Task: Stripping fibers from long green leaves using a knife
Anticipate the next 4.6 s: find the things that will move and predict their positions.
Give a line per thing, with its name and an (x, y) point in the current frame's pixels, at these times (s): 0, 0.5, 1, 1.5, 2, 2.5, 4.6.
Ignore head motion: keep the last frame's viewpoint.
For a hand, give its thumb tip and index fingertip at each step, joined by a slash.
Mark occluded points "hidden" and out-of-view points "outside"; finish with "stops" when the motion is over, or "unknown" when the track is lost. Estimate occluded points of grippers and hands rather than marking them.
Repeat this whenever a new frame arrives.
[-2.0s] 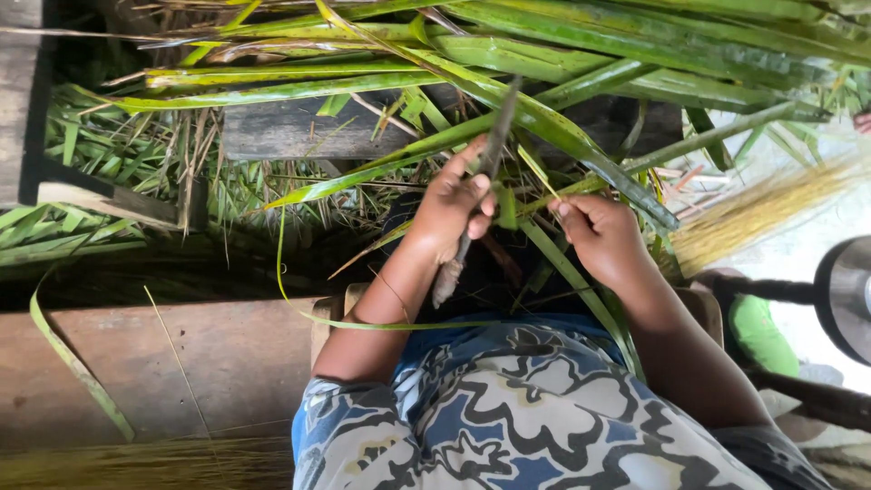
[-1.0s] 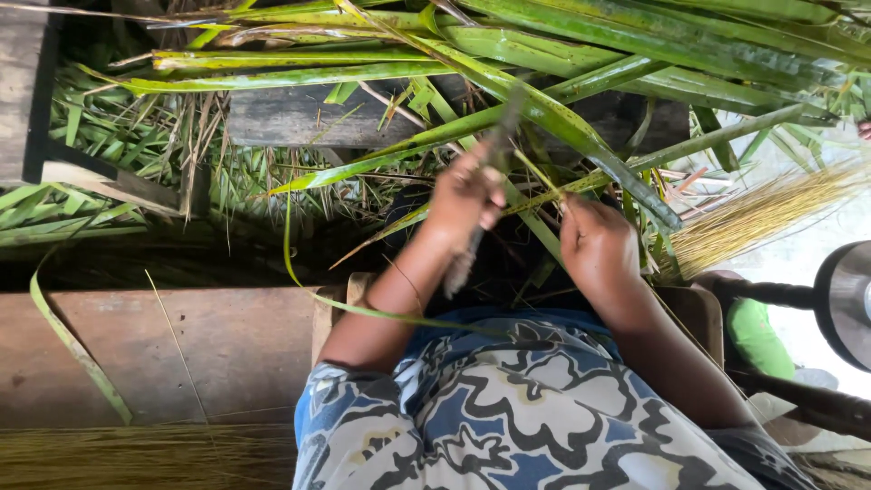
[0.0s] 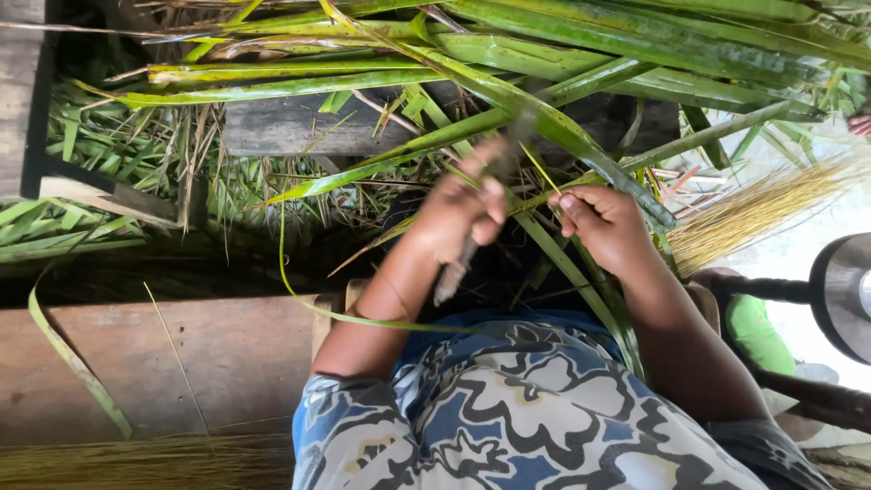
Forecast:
knife with wrapped handle: (487, 201) (495, 192) (489, 192) (495, 191) (513, 196) (530, 215) (352, 126)
thin yellow-green leaf midrib: (547, 178) (539, 184) (587, 154) (648, 118) (573, 106) (472, 100) hidden
left hand: (495, 182)/(500, 142) (500, 185)/(507, 152) (494, 183)/(496, 154) (500, 185)/(508, 157) (517, 201)/(519, 151) (528, 215)/(537, 172) (365, 146)/(355, 116)
right hand: (564, 199)/(552, 198) (560, 203)/(549, 198) (585, 186)/(564, 184) (589, 188)/(602, 173) (575, 193)/(573, 167) (561, 206)/(557, 197) outside/(870, 292)

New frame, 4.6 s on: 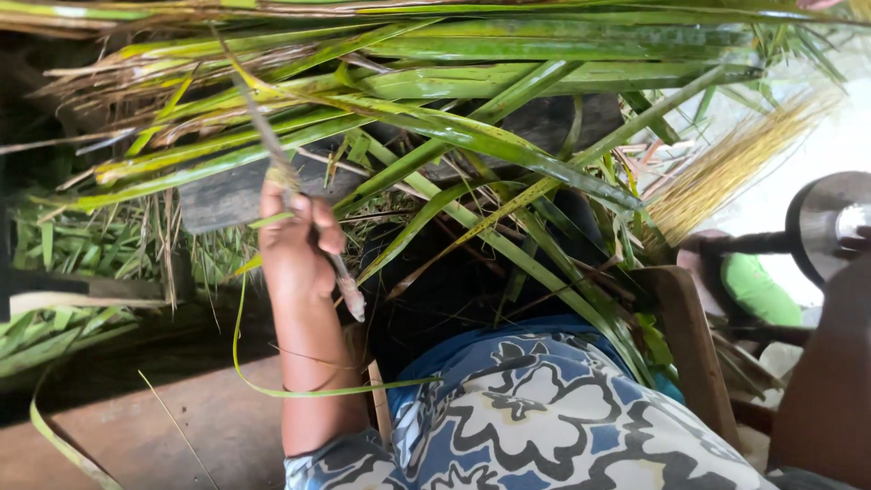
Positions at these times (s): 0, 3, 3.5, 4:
knife with wrapped handle: (288, 184) hidden (105, 369) (302, 250)
long green palm leaf: (470, 133) hidden hidden (296, 71)
left hand: (307, 199)/(290, 173) (189, 354)/(191, 360) (101, 387)/(132, 360) (299, 306)/(290, 228)

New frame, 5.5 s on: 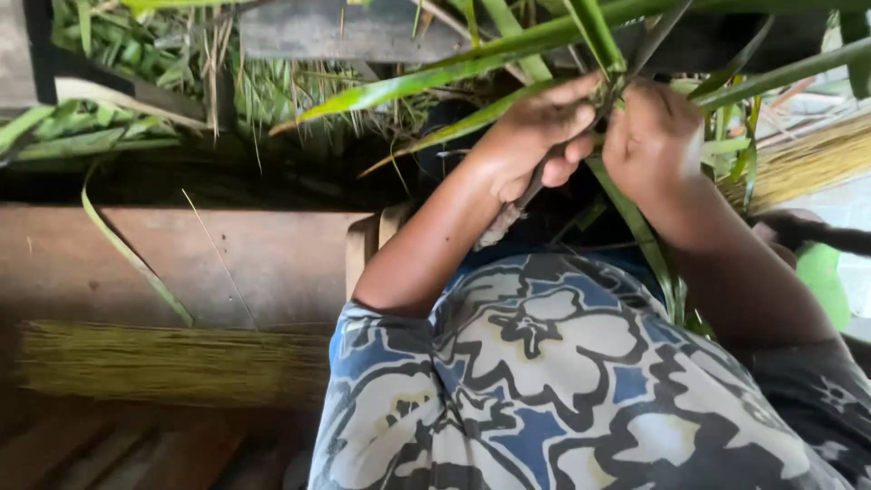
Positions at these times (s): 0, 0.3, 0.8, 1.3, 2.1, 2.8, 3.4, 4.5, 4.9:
knife with wrapped handle: (588, 120) (567, 110) (524, 71) (474, 52) outside (325, 174) (526, 136) (607, 135) (583, 127)
long green palm leaf: (591, 30) (518, 4) (533, 23) (549, 41) (445, 65) outside (560, 22) (569, 26) (581, 76)
left hand: (591, 116)/(600, 75) (568, 91)/(578, 61) (527, 58)/(534, 28) (473, 41)/(484, 5) (287, 26)/outside (373, 167)/(404, 166) (511, 173)/(522, 85) (602, 144)/(617, 87) (579, 136)/(588, 82)
right hand: (627, 106)/(629, 105) (624, 104)/(624, 89) (669, 160)/(669, 146) (799, 199)/(786, 194) outside (680, 92)/(659, 97) (622, 106)/(608, 105) (653, 150)/(656, 138) (668, 204)/(668, 194)

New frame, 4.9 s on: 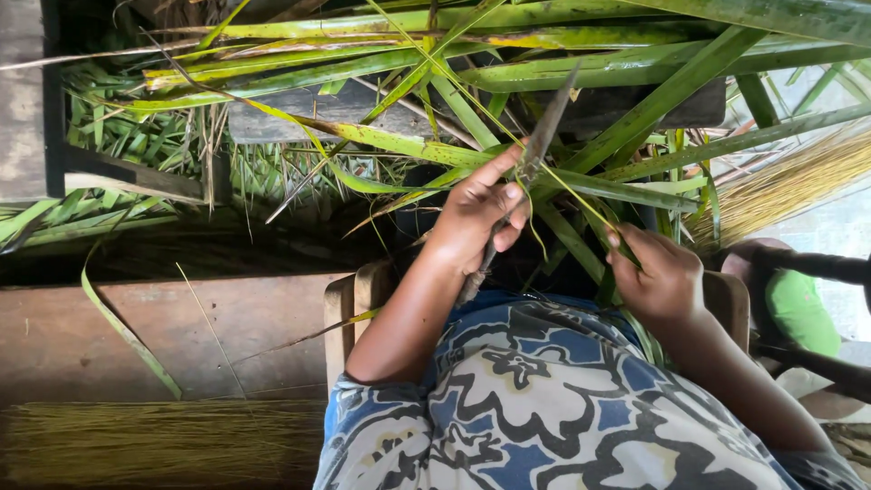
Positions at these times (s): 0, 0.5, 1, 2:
knife with wrapped handle: (521, 181) (499, 172) (467, 151) (374, 139)
long green palm leaf: (514, 140) (524, 166) (550, 192) (576, 187)
left hand: (518, 189)/(521, 144) (497, 182)/(498, 140) (465, 165)/(464, 121) (378, 137)/(354, 88)
right hand: (607, 241)/(606, 232) (656, 284)/(653, 282) (708, 321)/(712, 311) (806, 290)/(803, 285)

